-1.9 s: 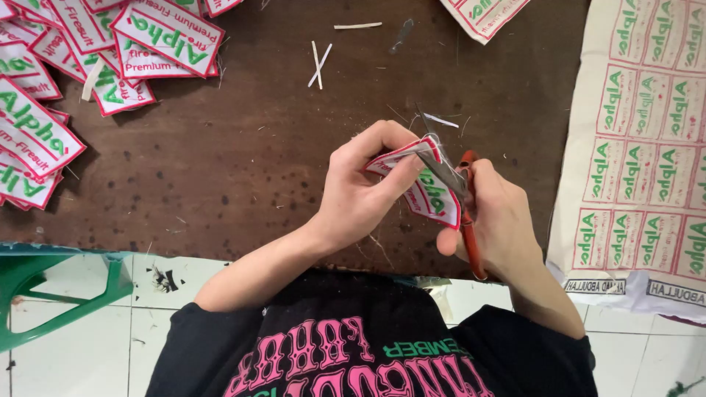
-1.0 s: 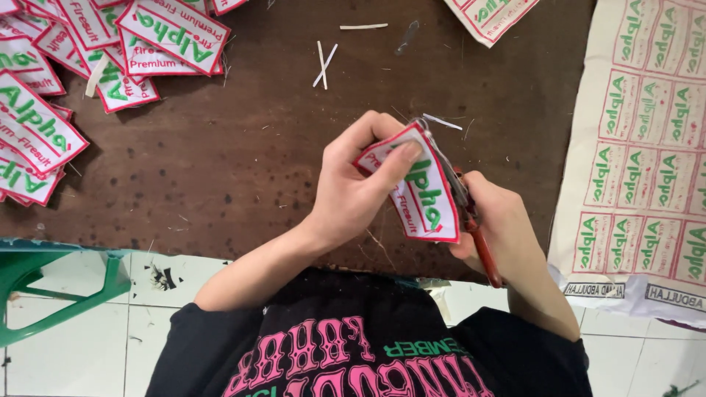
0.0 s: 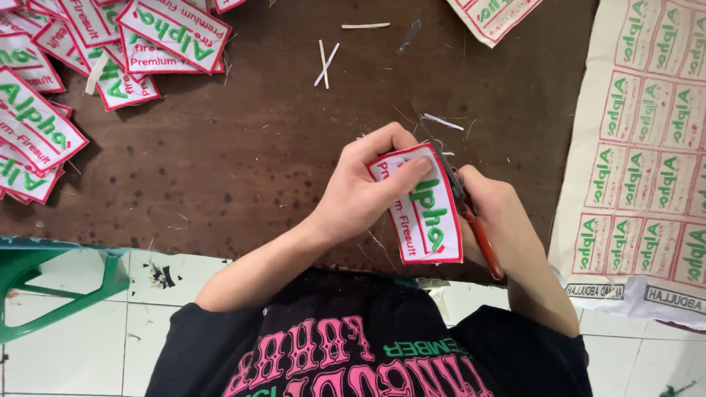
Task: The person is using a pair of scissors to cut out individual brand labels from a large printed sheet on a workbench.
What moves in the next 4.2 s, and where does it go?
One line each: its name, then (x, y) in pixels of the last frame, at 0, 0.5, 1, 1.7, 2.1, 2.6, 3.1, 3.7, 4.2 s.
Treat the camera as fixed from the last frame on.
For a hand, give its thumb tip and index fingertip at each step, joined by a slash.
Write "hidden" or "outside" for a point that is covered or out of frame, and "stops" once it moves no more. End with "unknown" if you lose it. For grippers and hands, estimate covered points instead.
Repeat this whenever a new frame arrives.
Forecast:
red-handled scissors: (464, 206) (463, 200) (505, 194) (488, 208) (486, 211) (519, 196) (506, 200) (515, 215) (505, 214)
single Alpha label: (420, 204) (424, 210) (429, 186) (429, 174) (415, 174) (398, 146) (424, 195) (425, 209) (421, 207)
left hand: (427, 167)/(421, 171) (434, 171)/(434, 173) (435, 158)/(438, 142) (421, 149)/(437, 157) (407, 150)/(412, 166) (389, 143)/(387, 124) (411, 196)/(424, 177) (436, 183)/(462, 182) (452, 188)/(448, 189)
right hand: (428, 211)/(457, 203) (429, 204)/(457, 208) (446, 212)/(442, 193) (445, 218)/(479, 183) (482, 186)/(494, 167) (472, 211)/(470, 186) (468, 197)/(474, 192) (479, 230)/(491, 212) (473, 252)/(517, 216)

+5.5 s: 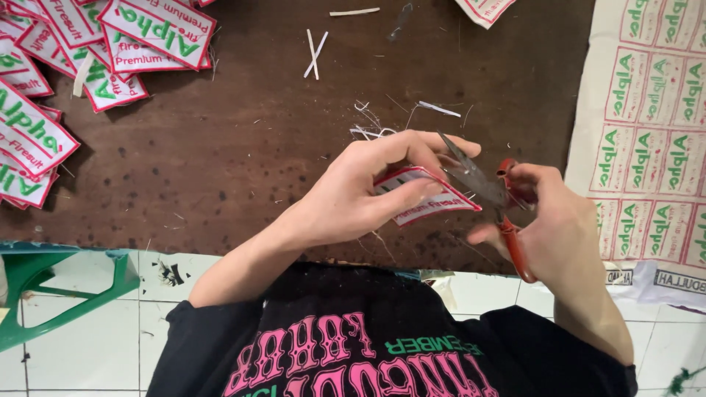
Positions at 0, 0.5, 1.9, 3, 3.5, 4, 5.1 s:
red-handled scissors: (499, 201) (497, 203) (483, 202) (523, 207) (514, 194) (492, 189) (477, 187)
single Alpha label: (425, 196) (423, 202) (397, 210) (371, 179) (346, 108) (449, 169) (430, 166)
left hand: (437, 181)/(440, 186) (429, 190)/(429, 200) (414, 188)/(427, 184) (376, 145)/(384, 137) (314, 74)/(314, 60) (436, 147)/(445, 110) (419, 135)/(421, 133)
right hand: (466, 237)/(513, 170) (465, 217)/(525, 154) (453, 251)/(503, 148) (552, 250)/(488, 183) (487, 210)/(509, 171) (452, 232)/(497, 149) (441, 229)/(484, 160)

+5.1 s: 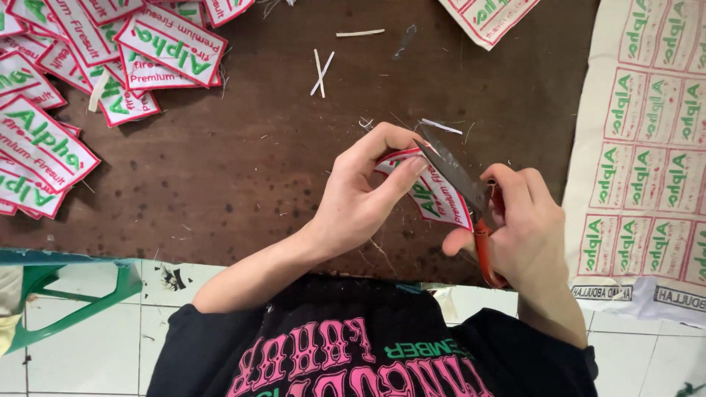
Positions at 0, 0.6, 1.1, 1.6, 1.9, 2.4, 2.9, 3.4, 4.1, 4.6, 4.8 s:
red-handled scissors: (478, 206) (470, 202) (524, 201) (542, 176) (512, 178) (528, 178) (531, 176) (507, 209) (520, 151) (525, 95) (520, 88)
single Alpha label: (432, 190) (430, 194) (354, 137) hidden hidden hidden hidden hidden hidden hidden hidden
strip of Alpha labels: (487, 17) (487, 17) (487, 17) (487, 17) outside outside (487, 53) (483, 46) outside outside outside
left hand: (422, 160)/(424, 157) (422, 169)/(423, 168) (336, 108)/(337, 98) (420, 67)/(424, 18) (488, 31)/(497, 6) (445, 43)/(452, 12) (432, 81)/(445, 46) (435, 85)/(439, 68) (497, 56)/(528, 36) outside outside
right hand: (443, 247)/(486, 180) (436, 231)/(470, 183) (506, 233)/(516, 167) (504, 192)/(549, 158) (469, 192)/(529, 158) (484, 196)/(540, 158) (487, 197)/(539, 159) (556, 215)/(470, 204) (583, 208)/(471, 151) (577, 141)/(470, 85) (578, 139)/(469, 88)

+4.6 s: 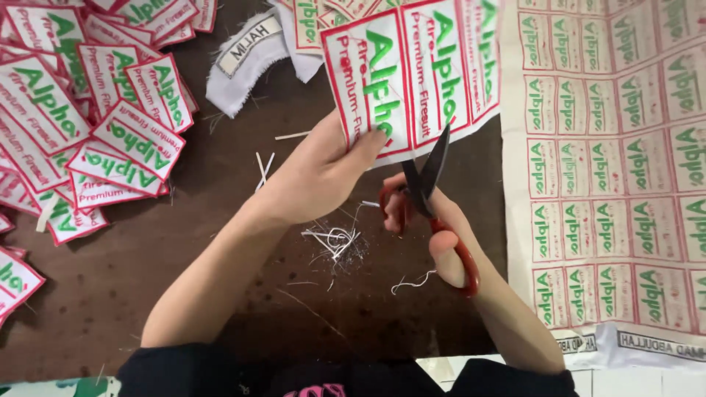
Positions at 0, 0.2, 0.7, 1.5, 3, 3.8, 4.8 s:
red-handled scissors: (421, 201) (420, 191) (424, 145) (422, 122) (421, 118) (421, 130) (426, 142)
strip of Alpha labels: (425, 75) (431, 72) outside outside outside outside outside
left hand: (383, 128)/(417, 110) (382, 124)/(418, 111) (388, 35)/(436, 36) (406, 31)/(385, 61) (402, 46)/(373, 61) (419, 38)/(415, 43) (419, 52)/(399, 66)
right hand: (457, 249)/(385, 185) (464, 241)/(386, 186) (475, 191)/(381, 142) (472, 171)/(378, 121) (470, 170)/(371, 125) (455, 171)/(399, 170) (470, 183)/(409, 179)

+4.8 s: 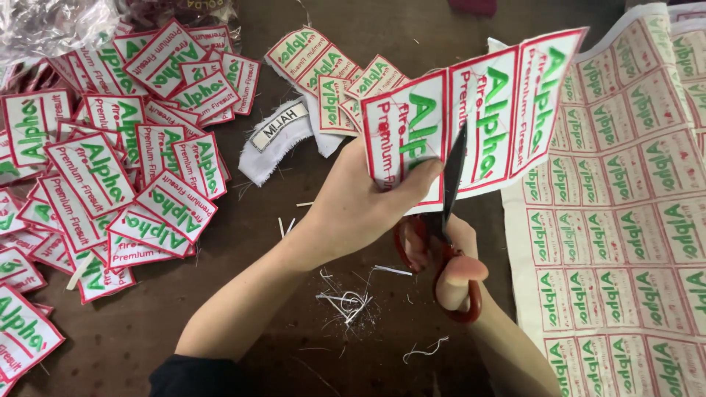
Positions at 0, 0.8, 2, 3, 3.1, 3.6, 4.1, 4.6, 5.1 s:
red-handled scissors: (440, 229) (448, 230) (443, 232) (453, 231) (453, 231) (455, 233) (438, 237) (465, 231) (469, 228)
strip of Alpha labels: (474, 121) (507, 147) (494, 161) (511, 181) (512, 181) (518, 187) (483, 145) (529, 190) (543, 186)
single Alpha label: hidden hidden hidden hidden hidden hidden hidden (423, 210) (437, 214)
left hand: (435, 163)/(419, 172) (453, 184)/(447, 180) (436, 158)/(391, 173) (450, 177)/(403, 186) (452, 176)/(405, 186) (451, 183)/(407, 188) (421, 156)/(416, 147) (452, 184)/(415, 200) (462, 194)/(433, 200)
right hand: (482, 273)/(423, 257) (488, 280)/(424, 254) (474, 274)/(428, 265) (475, 269)/(417, 239) (473, 270)/(419, 234) (473, 273)/(426, 250) (491, 279)/(409, 276) (520, 275)/(420, 212) (520, 280)/(430, 253)

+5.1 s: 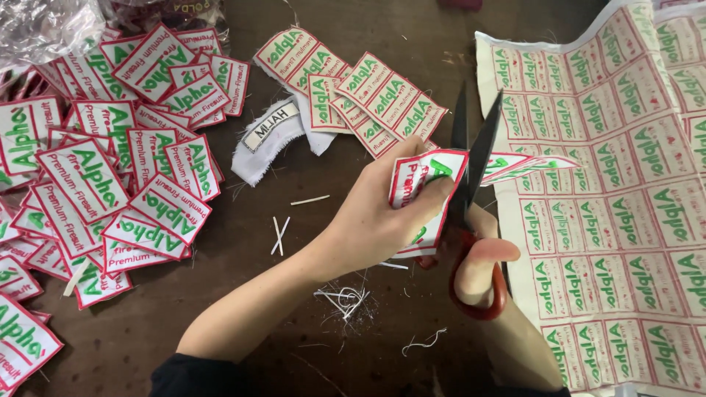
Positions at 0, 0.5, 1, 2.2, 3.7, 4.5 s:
red-handled scissors: (459, 215) (467, 225) (514, 214) (557, 237) (536, 228) (485, 212)
strip of Alpha labels: (524, 167) (439, 185) (365, 201) stops
single Alpha label: (426, 202) (422, 189) (444, 213) (471, 259) (437, 190) (411, 250)
left hand: (450, 181)/(421, 188) (448, 166)/(408, 196) (458, 212)/(453, 210) (475, 257)/(468, 271) (448, 203)/(459, 203) (441, 236)/(429, 224)
right hand: (508, 262)/(422, 242) (433, 227)/(440, 210) (463, 215)/(470, 179) (550, 224)/(539, 180) (481, 229)/(501, 188) (447, 217)/(438, 173)

